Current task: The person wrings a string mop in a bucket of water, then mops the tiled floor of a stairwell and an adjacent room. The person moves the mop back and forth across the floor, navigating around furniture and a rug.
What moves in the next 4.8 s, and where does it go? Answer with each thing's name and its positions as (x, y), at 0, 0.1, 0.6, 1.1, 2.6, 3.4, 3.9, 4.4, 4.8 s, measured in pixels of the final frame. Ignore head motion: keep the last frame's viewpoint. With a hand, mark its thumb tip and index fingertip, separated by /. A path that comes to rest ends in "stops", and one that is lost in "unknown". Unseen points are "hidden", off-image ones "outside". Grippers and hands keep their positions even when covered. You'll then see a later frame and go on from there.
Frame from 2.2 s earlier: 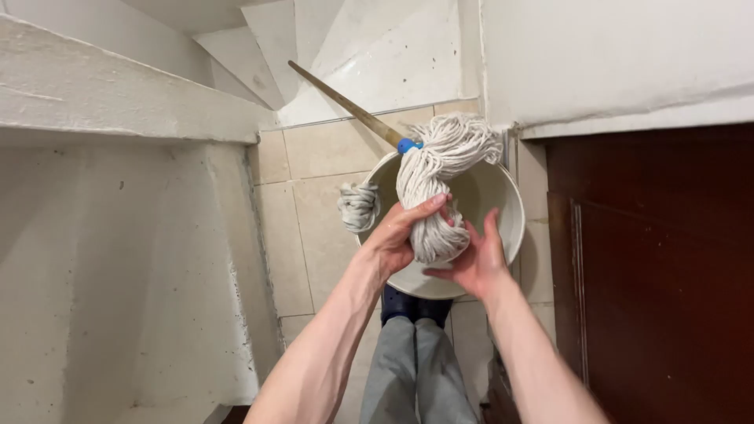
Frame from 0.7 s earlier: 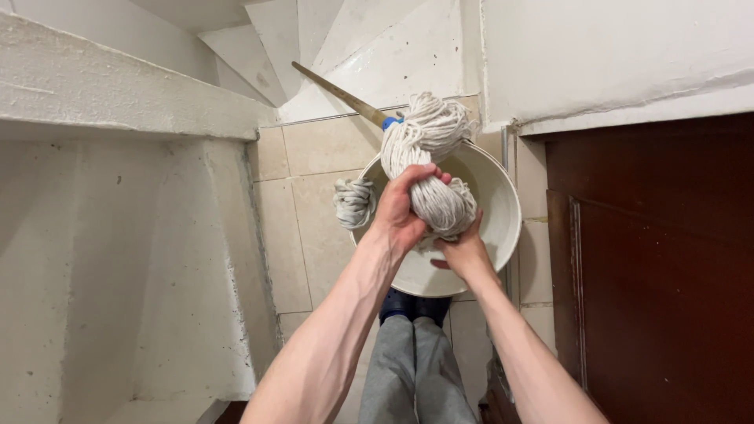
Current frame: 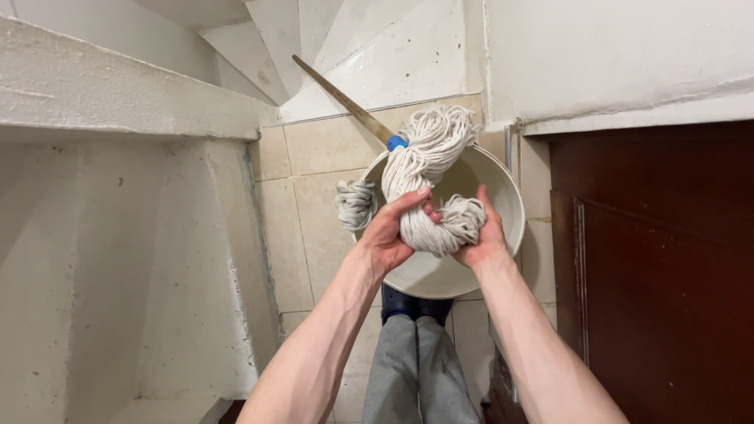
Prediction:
left hand: (423, 189)/(426, 195) (422, 192)/(422, 197) (425, 200)/(421, 204) (432, 207)/(427, 209) (449, 216)/(435, 203) (443, 201)/(423, 179) (436, 203)/(427, 188) (460, 212)/(432, 188) (449, 208)/(435, 203)
right hand: (483, 179)/(466, 206) (472, 187)/(467, 202) (498, 183)/(475, 206) (426, 252)/(445, 250) (404, 275)/(413, 283) (405, 298)/(394, 295) (409, 293)/(400, 294) (421, 289)/(418, 284) (411, 285)/(410, 277)

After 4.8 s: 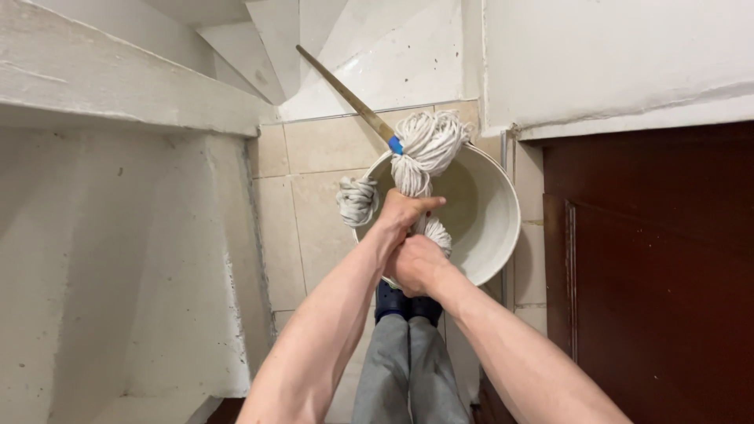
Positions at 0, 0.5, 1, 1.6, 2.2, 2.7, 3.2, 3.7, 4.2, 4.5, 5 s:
string mop with wooden handle: (410, 155) (410, 154) (409, 156) (415, 151) (394, 123) (78, 144) outside (65, 209) outside hidden hidden
left hand: (443, 205)/(430, 200) (425, 209)/(417, 203) (410, 159)/(412, 162) (410, 135)/(429, 142) (384, 89)/(399, 123) outside/(97, 201) outside (134, 406)/(131, 382) (124, 324)/(120, 321) (133, 258)/(128, 263) (143, 57)/(144, 112)
right hand: (405, 280)/(405, 272) (403, 281)/(405, 276) (421, 293)/(416, 287) (464, 245)/(476, 242) (432, 213)/(428, 197) (321, 186)/(336, 207) (11, 190)/(38, 231) (15, 341)/(45, 333) unknown

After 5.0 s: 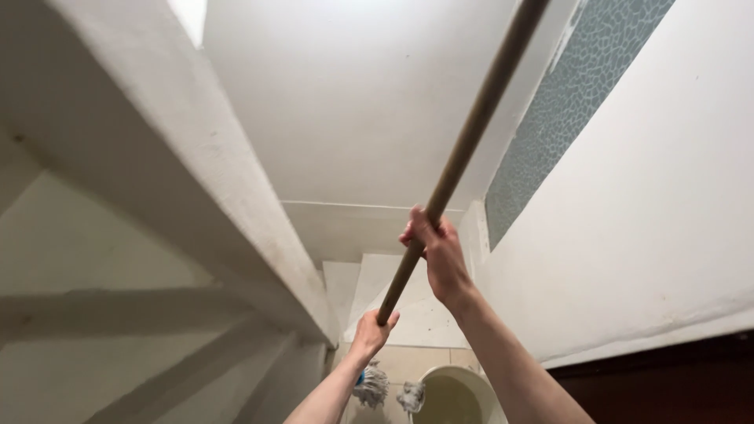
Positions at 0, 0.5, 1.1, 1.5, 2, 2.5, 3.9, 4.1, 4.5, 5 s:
string mop with wooden handle: (412, 253) (434, 212) (463, 238) (457, 258) (498, 266) (483, 269) (458, 185) (450, 153) (450, 194) (439, 215)
left hand: (396, 315)/(390, 328) (409, 270)/(403, 283) (427, 289)/(419, 291) (460, 285)/(454, 283) (483, 244)/(482, 267) (513, 307)/(509, 311) (420, 209)/(423, 213) (424, 142)/(433, 160) (439, 242)/(439, 235) (471, 257)/(465, 254)
right hand: (414, 219)/(413, 236) (447, 146)/(447, 155) (440, 205)/(443, 214) (465, 207)/(475, 219) (504, 240)/(506, 262) (514, 240)/(510, 264) (442, 150)/(444, 162) (439, 127)/(441, 137) (455, 165)/(461, 180) (472, 184)/(489, 180)

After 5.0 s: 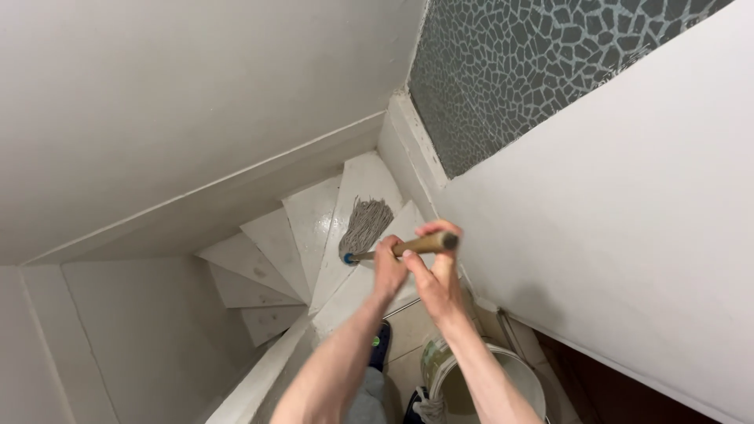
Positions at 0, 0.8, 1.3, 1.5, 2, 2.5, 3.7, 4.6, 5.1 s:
string mop with wooden handle: (368, 252) (364, 250) (361, 264) (358, 250) (370, 221) (332, 235) (326, 212) (339, 243) (337, 228)
left hand: (413, 254)/(405, 251) (389, 261)/(386, 264) (360, 273)/(359, 271) (359, 255)/(358, 256) (365, 202)/(365, 206) (345, 236)/(345, 236) (328, 226)/(327, 225) (345, 264)/(340, 259) (343, 245)/(336, 241)
right hand: (405, 246)/(424, 232) (383, 236)/(388, 261) (377, 228)/(381, 250) (365, 224)/(368, 243) (343, 217)/(348, 231) (319, 260)/(326, 269) (288, 217)/(298, 227) (312, 237)/(320, 250) (336, 198)/(340, 212)

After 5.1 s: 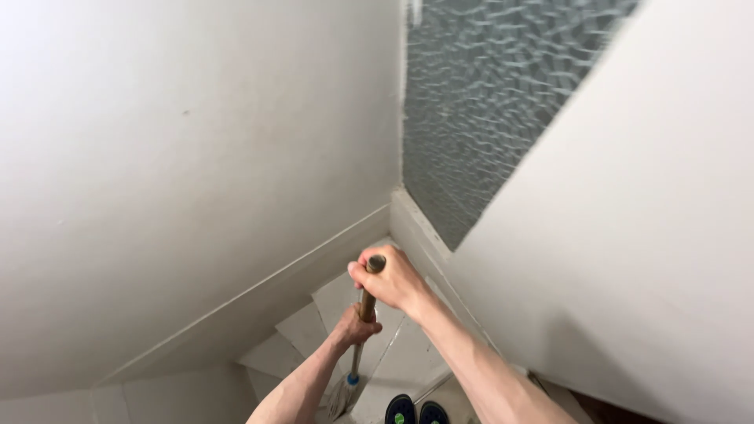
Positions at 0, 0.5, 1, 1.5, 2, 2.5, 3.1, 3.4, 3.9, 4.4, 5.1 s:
string mop with wooden handle: (366, 309) (407, 298) (407, 330) (438, 386) outside outside outside outside outside outside outside
left hand: (380, 329)/(373, 326) (415, 302)/(414, 307) (395, 298)/(403, 310) (439, 377)/(426, 378) (493, 386)/(483, 384) (553, 404)/(541, 404) outside outside outside outside outside
right hand: (353, 273)/(359, 286) (397, 302)/(401, 311) (408, 344)/(414, 354) (457, 386)/(456, 401) (583, 381)/outside outside outside unknown

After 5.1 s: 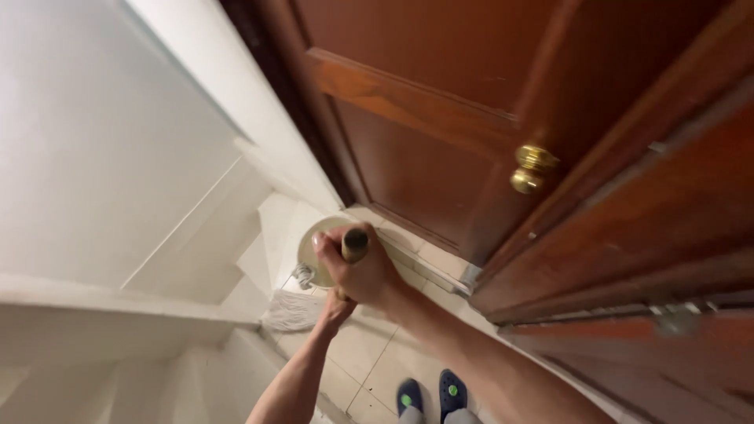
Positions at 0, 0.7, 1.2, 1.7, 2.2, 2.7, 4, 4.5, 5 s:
string mop with wooden handle: (338, 294) (388, 310) (299, 343) (323, 362) (436, 338) (488, 361) (349, 353) (394, 342) (418, 326)
left hand: (367, 305)/(357, 305) (402, 333)/(392, 323) (321, 340)/(317, 333) (352, 344)/(349, 346) (444, 320)/(440, 322) (499, 325)/(488, 330) (359, 335)/(351, 333) (412, 316)/(404, 316) (440, 293)/(430, 300)
right hand: (322, 243)/(335, 272) (373, 244)/(390, 261) (269, 340)/(295, 367) (261, 322)/(301, 336) (408, 300)/(451, 340) (557, 288)/(552, 326) (395, 396)/(409, 407) (414, 327)/(437, 366) (385, 273)/(406, 289)

